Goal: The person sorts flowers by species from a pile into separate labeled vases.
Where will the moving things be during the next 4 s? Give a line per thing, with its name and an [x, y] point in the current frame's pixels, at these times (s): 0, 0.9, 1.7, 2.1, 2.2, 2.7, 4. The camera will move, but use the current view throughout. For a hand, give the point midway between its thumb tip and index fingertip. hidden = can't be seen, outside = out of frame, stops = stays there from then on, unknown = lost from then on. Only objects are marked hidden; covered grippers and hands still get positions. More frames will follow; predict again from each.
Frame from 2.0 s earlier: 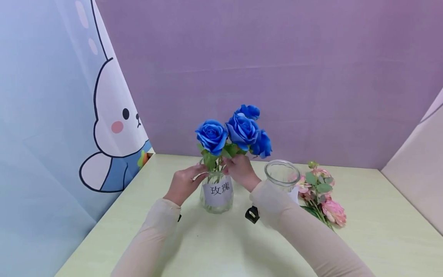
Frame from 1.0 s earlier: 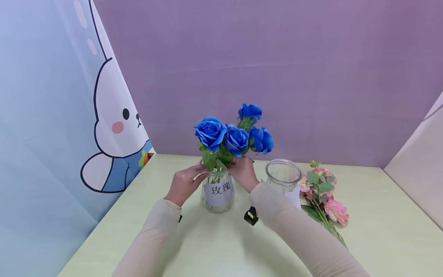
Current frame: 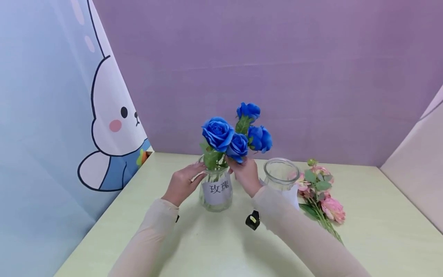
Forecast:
left hand: [205, 172] [223, 188] [248, 196] [258, 190] [260, 190] [264, 186] [269, 185]
right hand: [226, 163] [282, 208] [310, 205] [322, 206] [324, 206] [331, 224] [325, 231]

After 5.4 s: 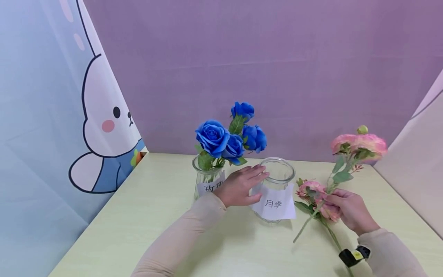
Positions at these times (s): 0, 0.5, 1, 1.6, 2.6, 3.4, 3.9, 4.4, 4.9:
pink flower stem with bud: [347, 165] [372, 156] [386, 151] [389, 139] [390, 132] [355, 117] [321, 119] [313, 122] [301, 131]
left hand: [264, 185] [264, 185] [260, 181] [255, 178] [253, 178] [259, 180] stops
right hand: [323, 196] [333, 179] [345, 167] [346, 156] [343, 147] [308, 150] [292, 159] [289, 163] [283, 164]

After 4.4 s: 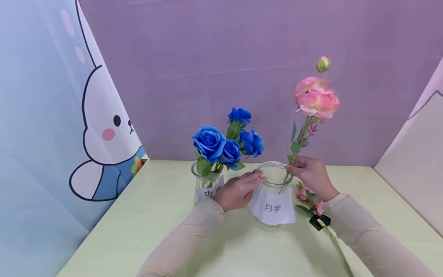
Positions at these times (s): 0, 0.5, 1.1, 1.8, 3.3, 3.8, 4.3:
pink flower stem with bud: [309, 125] [297, 134] [305, 140] [309, 144] [318, 149] stops
right hand: [286, 166] [281, 167] [279, 171] [285, 172] [338, 218] unknown

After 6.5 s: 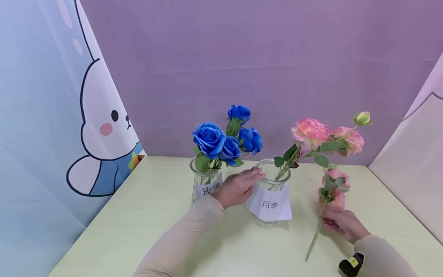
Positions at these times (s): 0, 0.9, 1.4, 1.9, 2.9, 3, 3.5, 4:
pink flower stem with bud: [330, 200] [354, 202] [369, 203] [380, 201] [382, 181] [380, 178] [369, 176] [352, 170]
right hand: [322, 215] [326, 207] [333, 200] [341, 193] [339, 172] [336, 170] [322, 172] [308, 168]

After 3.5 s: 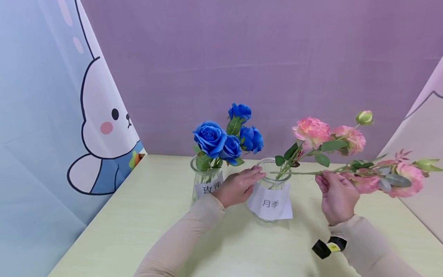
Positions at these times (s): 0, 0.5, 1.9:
pink flower stem with bud: [370, 175] [353, 169] [322, 155]
right hand: [323, 171] [309, 168] [288, 169]

